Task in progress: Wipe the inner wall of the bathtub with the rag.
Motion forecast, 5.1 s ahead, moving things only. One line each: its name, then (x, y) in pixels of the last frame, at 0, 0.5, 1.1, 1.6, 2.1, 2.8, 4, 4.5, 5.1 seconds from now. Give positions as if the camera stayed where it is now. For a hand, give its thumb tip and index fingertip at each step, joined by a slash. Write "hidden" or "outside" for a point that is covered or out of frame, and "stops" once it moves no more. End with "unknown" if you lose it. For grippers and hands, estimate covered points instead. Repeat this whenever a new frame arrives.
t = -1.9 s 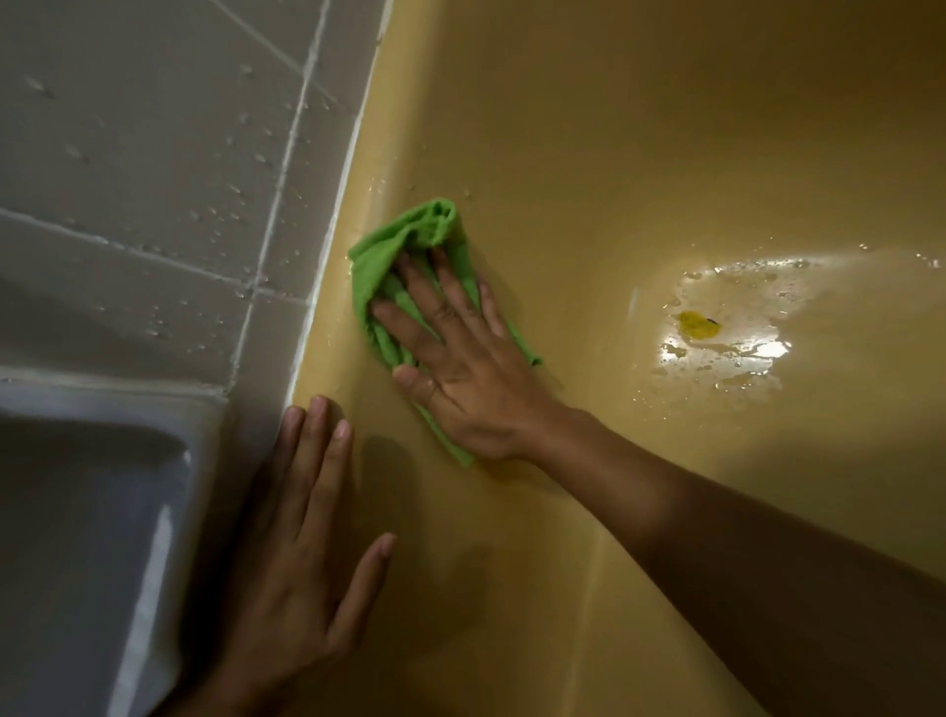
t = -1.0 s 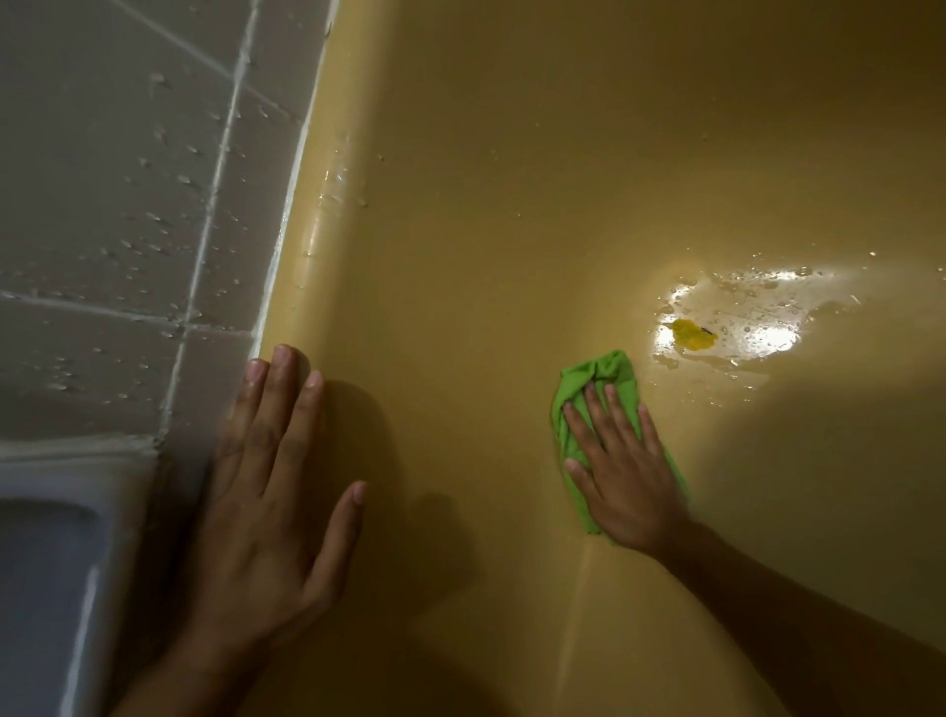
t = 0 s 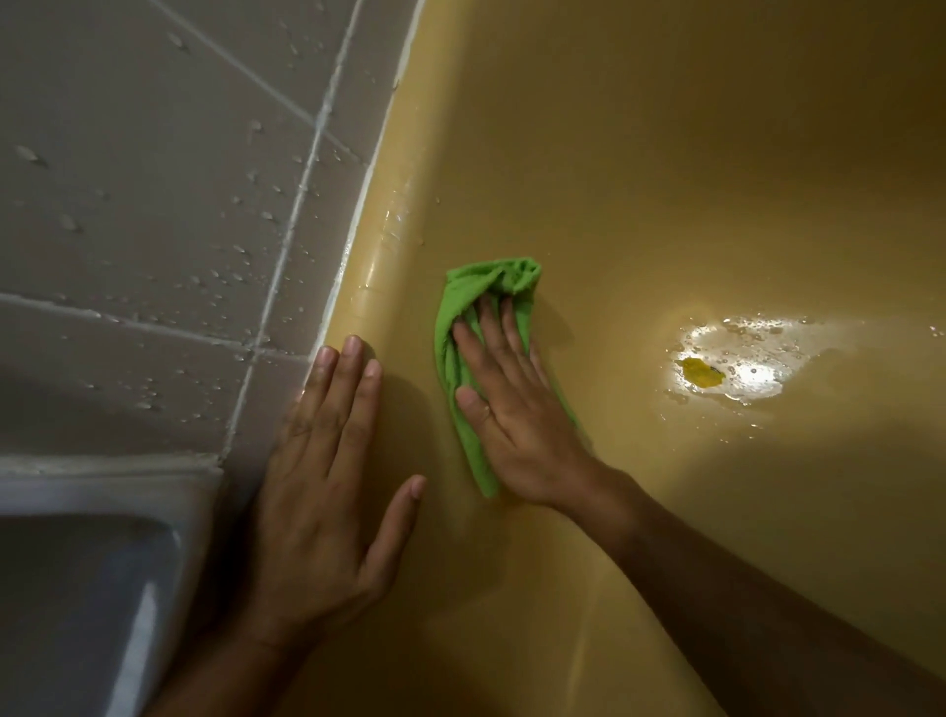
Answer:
green rag: (485, 340) (587, 288) (591, 398) (499, 298) (568, 126) (657, 315) (652, 28) outside (726, 24)
left hand: (417, 467)/(368, 362) (424, 429)/(388, 324) (441, 367)/(409, 264) (460, 351)/(412, 242) (469, 321)/(428, 212) (471, 262)/(450, 150) (461, 244)/(455, 143) (466, 235)/(457, 143) (616, 245)/(533, 172)
right hand: (463, 382)/(467, 312) (562, 292)/(577, 242) (566, 418)/(582, 375) (461, 348)/(464, 273) (523, 170)/(540, 107) (655, 363)/(620, 325) (714, 74)/(633, 55) outside/(775, 10) (802, 61)/(694, 88)

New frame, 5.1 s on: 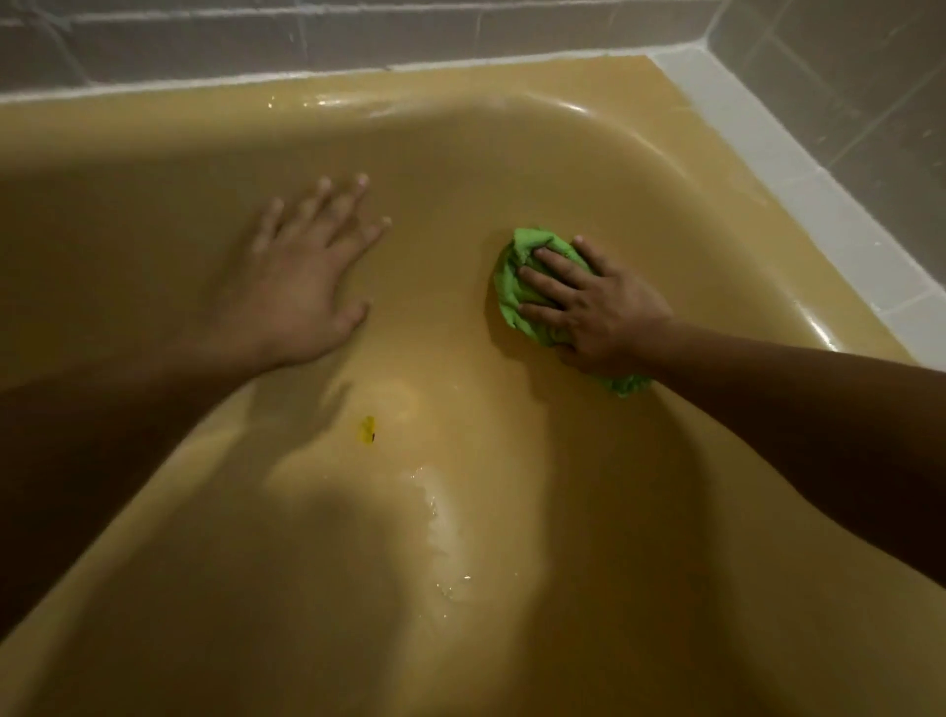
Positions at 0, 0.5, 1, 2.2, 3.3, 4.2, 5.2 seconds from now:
green rag: (550, 293) (598, 320) (505, 330) (697, 388) (538, 550) (366, 438) (382, 432)
left hand: (373, 302)/(385, 213) (376, 628)/(349, 517) (377, 629)/(354, 509) (360, 710)/(344, 575) (333, 712)/(333, 578) outside/(193, 590) outside/(189, 572)
right hand: (546, 348)/(515, 297) (595, 371)/(567, 319) (512, 384)/(480, 338) (700, 456)/(671, 384) (545, 594)/(524, 533) (346, 478)/(352, 422) (348, 452)/(363, 400)

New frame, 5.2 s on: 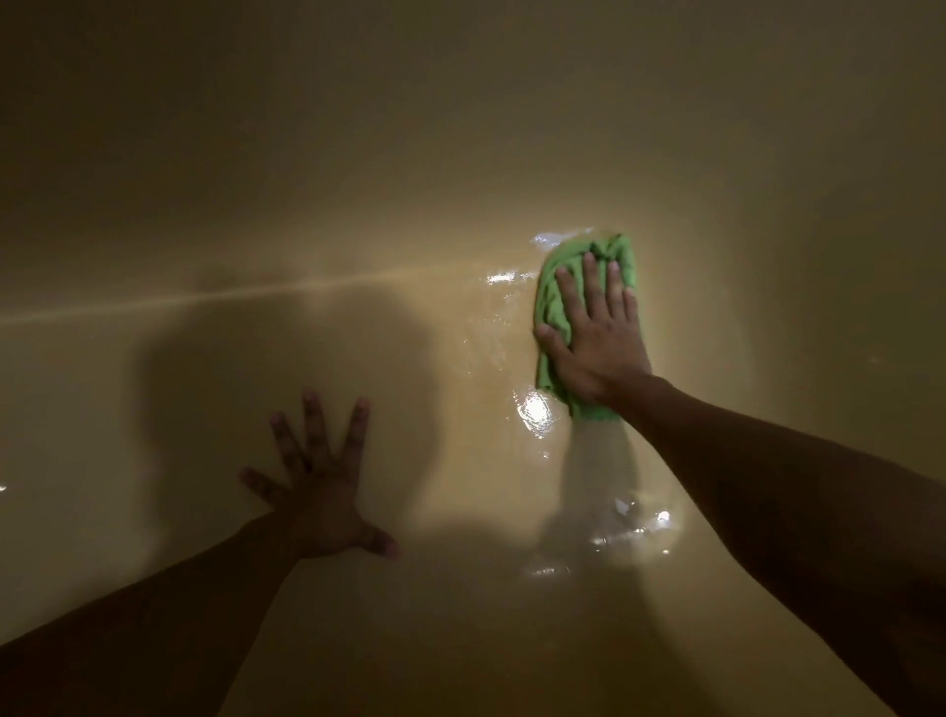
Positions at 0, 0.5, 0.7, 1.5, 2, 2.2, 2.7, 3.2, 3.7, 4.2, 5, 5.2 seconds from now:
green rag: (585, 310) (504, 385) (529, 404) (460, 317) (465, 470) (535, 469) (531, 326) (353, 420) (457, 513) (453, 331) (389, 529) (457, 495)
left hand: (405, 565)/(363, 406) (400, 552)/(357, 398) (402, 544)/(357, 399) (339, 573)/(316, 425) (317, 593)/(279, 452) (315, 595)/(271, 455) (314, 586)/(274, 440) (295, 589)/(261, 447) (223, 625)/(186, 476) (186, 622)/(153, 468) (172, 586)/(127, 448) (162, 579)/(111, 443)
right hand: (543, 324)/(567, 267) (485, 425)/(470, 365) (512, 442)/(494, 382) (420, 343)/(432, 281) (452, 517)/(432, 454) (512, 507)/(510, 437) (480, 331)/(526, 276) (332, 468)/(319, 404) (440, 565)/(428, 494) (406, 340)/(447, 281) (377, 588)/(363, 517) (433, 529)/(439, 457)

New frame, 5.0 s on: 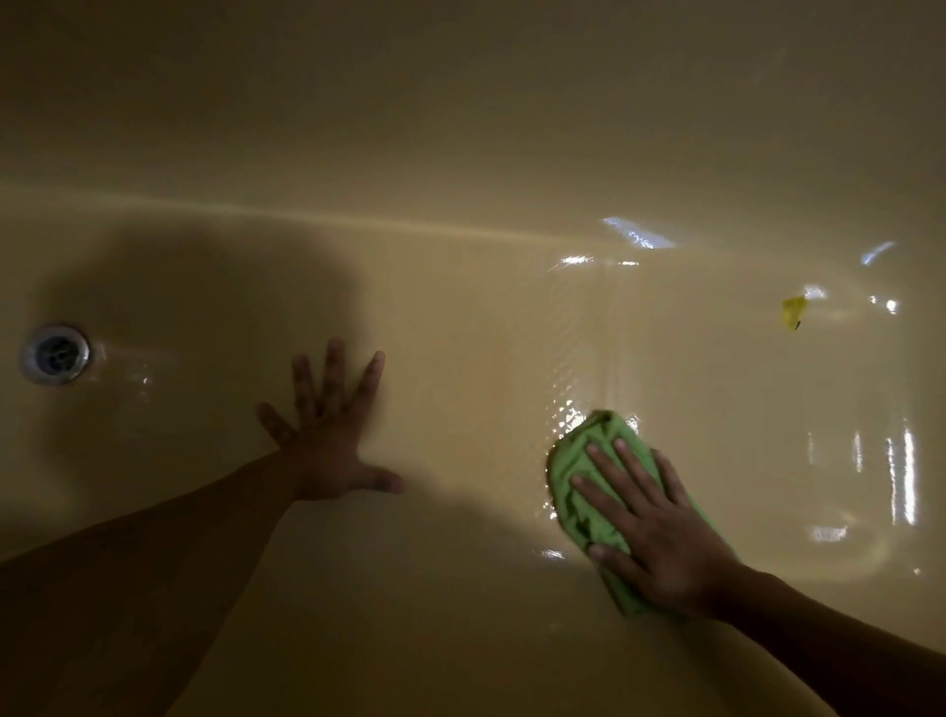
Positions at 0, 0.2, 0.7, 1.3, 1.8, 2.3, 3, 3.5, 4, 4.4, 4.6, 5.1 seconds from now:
green rag: (609, 491) (680, 474) (612, 300) (536, 470) (612, 351) (429, 360) (594, 442) (491, 278) (349, 422) (467, 455) (491, 388) (320, 295)
left hand: (410, 497)/(376, 360) (398, 488)/(365, 352) (391, 469)/(356, 346) (373, 465)/(338, 351) (349, 499)/(309, 367) (340, 502)/(304, 364) (265, 532)/(233, 388) (246, 504)/(220, 371) (237, 490)/(205, 367) (192, 527)/(141, 410) (178, 535)/(126, 418) (155, 513)/(111, 396)
right hand: (593, 544)/(579, 475) (651, 501)/(655, 434) (563, 307)/(599, 254) (522, 516)/(501, 454) (569, 355)/(608, 299) (392, 394)/(398, 329) (563, 467)/(577, 399) (442, 285)/(487, 231) (324, 467)/(313, 404) (442, 482)/(449, 415) (457, 402)/(482, 340) (278, 320)/(296, 257)

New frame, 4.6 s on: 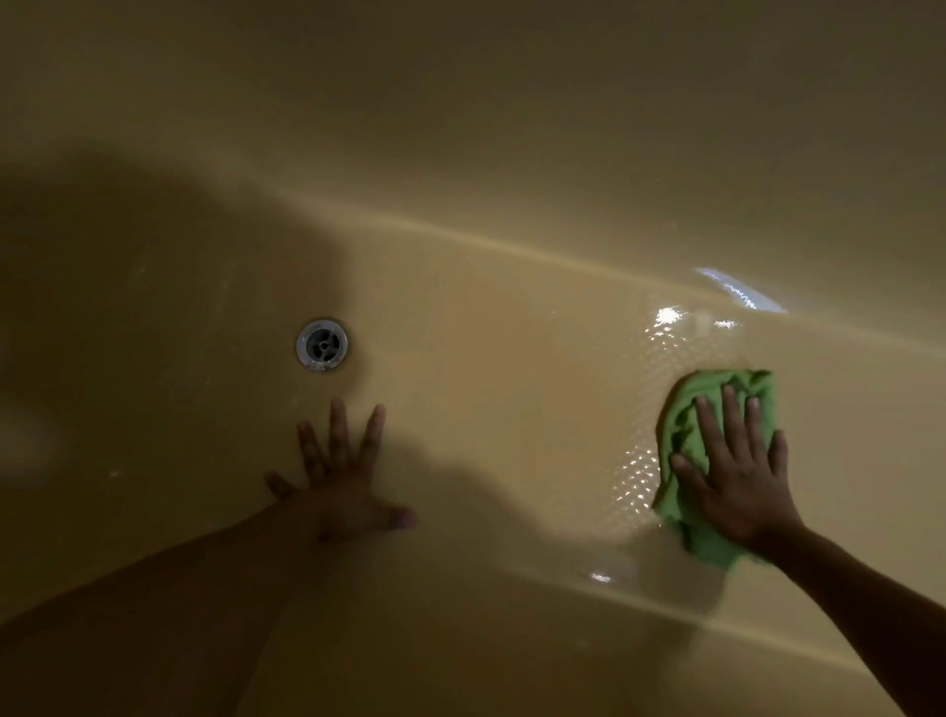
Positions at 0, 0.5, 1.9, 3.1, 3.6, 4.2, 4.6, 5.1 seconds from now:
green rag: (715, 451) (558, 333) (530, 300) (558, 317) (351, 272) (342, 434) (488, 362) (295, 252)
left hand: (423, 528)/(380, 413) (403, 504)/(369, 391) (372, 474)/(324, 379) (336, 487)/(285, 390) (338, 476)/(287, 382) (253, 519)/(228, 420) (133, 501)/(140, 403) (64, 464)/(101, 371)
right hand: (680, 457)/(703, 401) (516, 349)/(539, 294) (489, 319)/(511, 263) (518, 334)/(546, 279) (322, 305)/(323, 249) (327, 478)/(302, 430) (461, 388)/(465, 341) (247, 271)/(264, 217)

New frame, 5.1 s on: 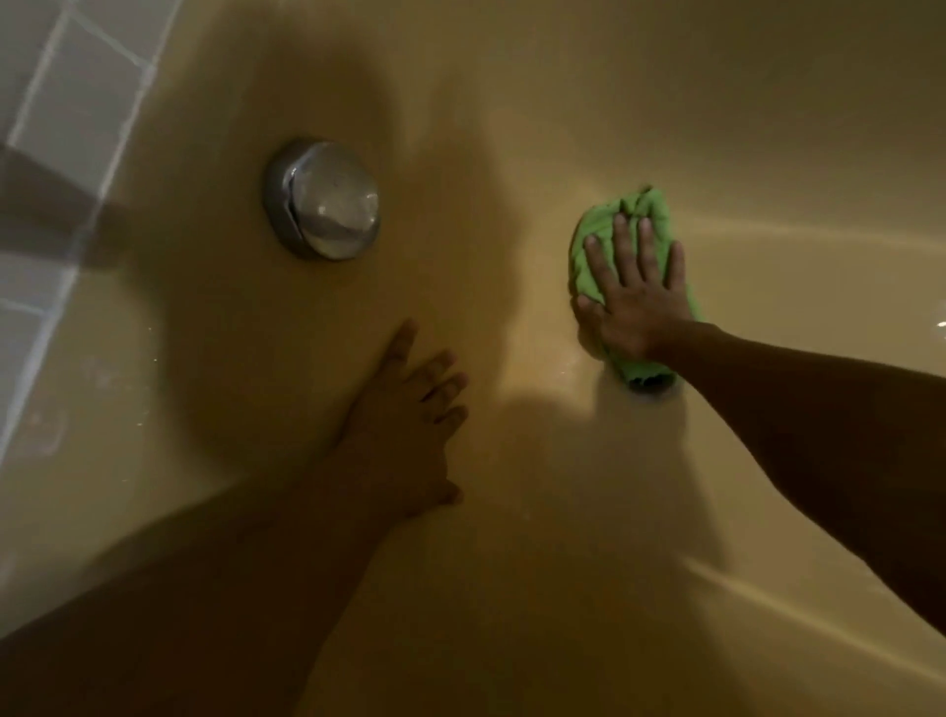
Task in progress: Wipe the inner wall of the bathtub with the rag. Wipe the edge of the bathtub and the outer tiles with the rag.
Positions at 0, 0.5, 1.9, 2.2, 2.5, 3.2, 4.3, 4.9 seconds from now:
green rag: (627, 272) (536, 450) hidden hidden hidden hidden hidden hidden
left hand: (466, 485)/(476, 396) (456, 490)/(465, 406) outside/(847, 700) unknown
right hand: (579, 294)/(593, 237) (527, 505)/(504, 451) unknown

